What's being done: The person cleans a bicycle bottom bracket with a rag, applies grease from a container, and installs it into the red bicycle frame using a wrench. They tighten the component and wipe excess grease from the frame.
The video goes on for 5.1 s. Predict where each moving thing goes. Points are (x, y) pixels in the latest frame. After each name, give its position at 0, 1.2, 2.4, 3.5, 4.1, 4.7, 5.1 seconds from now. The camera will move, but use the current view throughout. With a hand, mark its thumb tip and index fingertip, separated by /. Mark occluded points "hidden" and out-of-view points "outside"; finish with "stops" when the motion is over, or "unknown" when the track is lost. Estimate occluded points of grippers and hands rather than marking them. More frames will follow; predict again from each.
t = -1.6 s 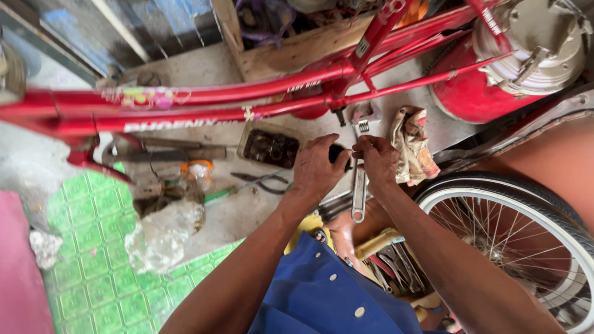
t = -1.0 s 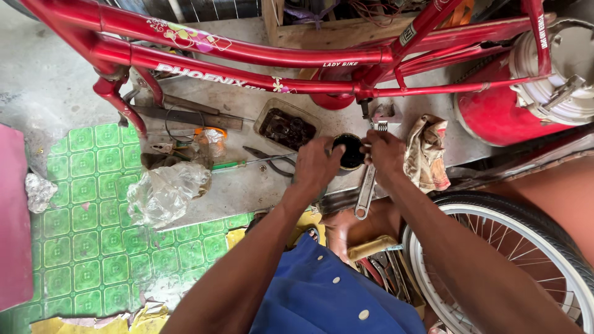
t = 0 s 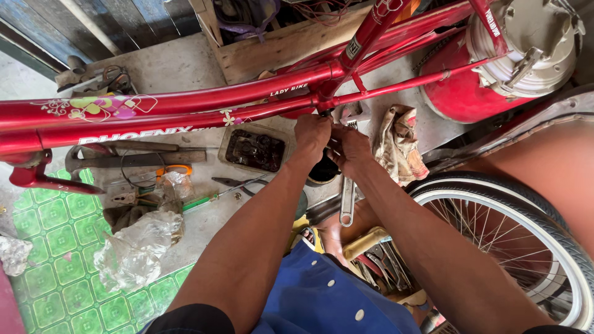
small metal ring: (332, 147) (334, 140) (334, 142) (333, 142) (328, 145) (297, 149) (248, 185)
left hand: (334, 114)/(329, 124) (331, 115)/(324, 124) (333, 112)/(328, 127) (332, 113)/(328, 125) (333, 115)/(327, 126) (298, 144)/(296, 146) (248, 183)/(250, 179)
right hand: (334, 126)/(333, 128) (336, 126)/(329, 130) (333, 129)/(333, 127) (333, 129)/(335, 127) (334, 141)/(331, 139) (301, 170)/(295, 163) (260, 205)/(263, 200)

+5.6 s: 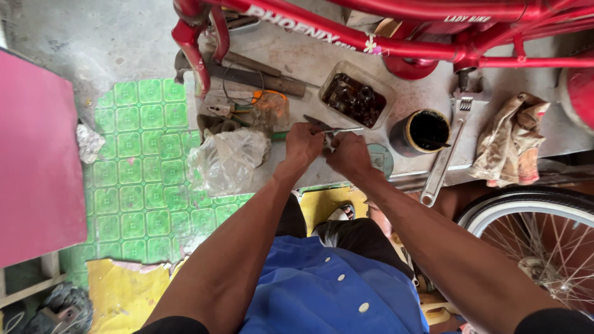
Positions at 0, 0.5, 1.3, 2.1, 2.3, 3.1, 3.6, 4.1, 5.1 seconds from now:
dark metal bottom bracket cup: hidden (368, 92) (366, 90) (367, 82) (373, 84) (381, 92) stops
small metal ring: (322, 133) (331, 113) (336, 107) (353, 85) (359, 85) (370, 91) (370, 89) hidden hidden
left hand: (322, 131)/(320, 129) (337, 114)/(334, 111) (340, 110)/(337, 108) (358, 86)/(359, 85) (365, 84)/(369, 85) (375, 95)/(375, 92) (372, 90)/(369, 91) (367, 83)/(368, 77) (361, 91)/(355, 88)
right hand: (323, 150)/(335, 148) (364, 93)/(375, 86) (361, 96)/(370, 90) (365, 88)/(368, 76) (364, 89)/(372, 77) (372, 95)/(381, 79) (374, 98)/(383, 81) (379, 95)/(387, 80) (376, 102)/(388, 83)

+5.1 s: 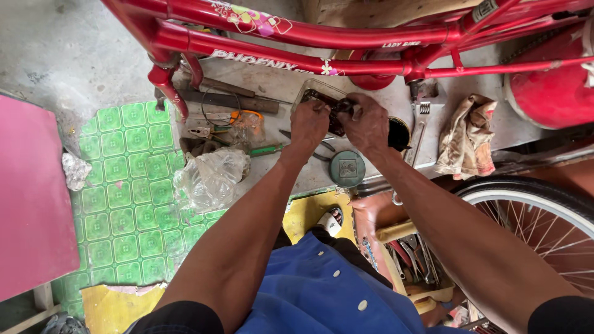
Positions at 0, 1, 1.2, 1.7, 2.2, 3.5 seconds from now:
dark metal bottom bracket cup: (344, 107) (343, 106) (344, 108) (343, 115) (343, 121) outside
left hand: (328, 106)/(323, 103) (332, 100)/(335, 107) (334, 105)/(334, 113) (339, 108)/(338, 115) (340, 115)/(333, 114) (402, 245)/(396, 237)
right hand: (341, 116)/(350, 97) (337, 115)/(348, 102) (338, 116)/(350, 101) (338, 125)/(350, 109) (349, 116)/(351, 111) outside

